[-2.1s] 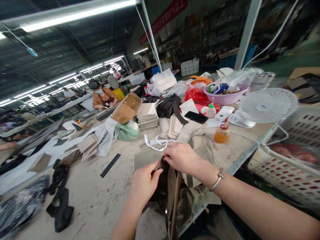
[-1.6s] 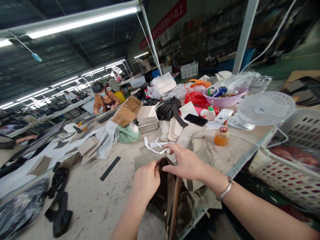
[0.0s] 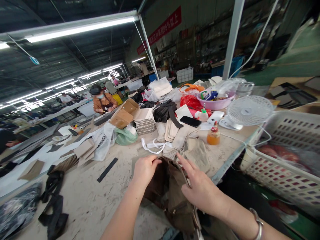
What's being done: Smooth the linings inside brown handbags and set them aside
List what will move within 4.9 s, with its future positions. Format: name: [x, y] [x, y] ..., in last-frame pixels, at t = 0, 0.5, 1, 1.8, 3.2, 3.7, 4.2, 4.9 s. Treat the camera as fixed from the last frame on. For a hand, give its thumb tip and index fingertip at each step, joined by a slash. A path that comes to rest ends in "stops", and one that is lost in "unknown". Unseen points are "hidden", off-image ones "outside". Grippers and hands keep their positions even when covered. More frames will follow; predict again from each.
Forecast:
brown handbag: [173, 195] [170, 197] [169, 191] [167, 195] [164, 194] [165, 194] [167, 193] [159, 191]
left hand: [159, 160]/[159, 162] [154, 170]/[152, 171] [155, 180]/[158, 179] [152, 184]/[156, 181] [152, 167]/[149, 170] [152, 167]/[149, 173] [152, 164]/[150, 171] [150, 171]/[152, 166]
right hand: [189, 185]/[177, 154] [175, 168]/[167, 163] [176, 209]/[164, 197] [156, 170]/[162, 162] [163, 199]/[162, 200] [188, 180]/[186, 160] [186, 172]/[183, 162] [166, 165]/[164, 160]

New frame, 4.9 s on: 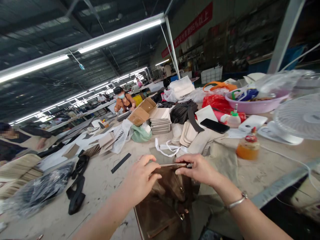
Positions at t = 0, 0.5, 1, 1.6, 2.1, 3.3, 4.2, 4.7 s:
left hand: [158, 175]/[161, 170] [158, 172]/[158, 172] [168, 171]/[171, 170] [168, 172]/[168, 174] [152, 173]/[154, 170] [166, 175]/[169, 172] [167, 174]/[167, 174] [163, 168]/[163, 171]
right hand: [177, 173]/[175, 166] [176, 175]/[175, 169] [175, 174]/[176, 170] [176, 173]/[176, 175] [177, 169]/[178, 171] [178, 169]/[178, 171] [178, 169]/[178, 170] [178, 167]/[181, 174]

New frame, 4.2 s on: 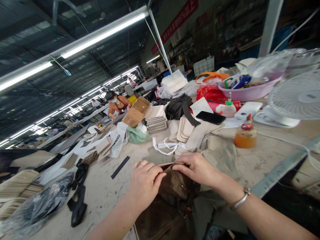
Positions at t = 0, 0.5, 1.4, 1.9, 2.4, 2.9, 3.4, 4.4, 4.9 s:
brown handbag: [167, 203] [165, 202] [164, 206] [162, 208] [166, 204] [168, 199] [167, 197] [166, 194] [176, 194]
left hand: [164, 174]/[164, 174] [160, 168]/[160, 171] [160, 167]/[158, 172] [159, 172]/[159, 174] [161, 180]/[155, 174] [151, 164]/[152, 167] [152, 163]/[152, 167] [157, 171]/[150, 155] [157, 171]/[160, 161]
right hand: [175, 168]/[176, 168] [174, 166]/[179, 172] [169, 167]/[171, 172] [163, 169]/[165, 174] [167, 165]/[168, 169] [169, 164]/[173, 170] [168, 161]/[175, 168] [166, 160]/[172, 165] [177, 158]/[183, 163]

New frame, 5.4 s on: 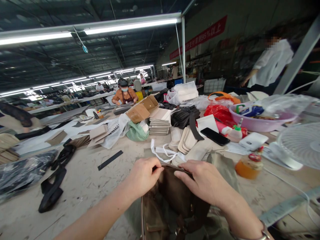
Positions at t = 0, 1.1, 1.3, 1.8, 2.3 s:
left hand: [160, 168]/[160, 171] [159, 180]/[159, 165] [161, 177]/[156, 182] [164, 173]/[157, 180] [163, 175]/[160, 181]
right hand: [179, 171]/[181, 175] [171, 170]/[175, 175] [173, 173]/[179, 179] [176, 174]/[177, 174] [168, 173]/[171, 176]

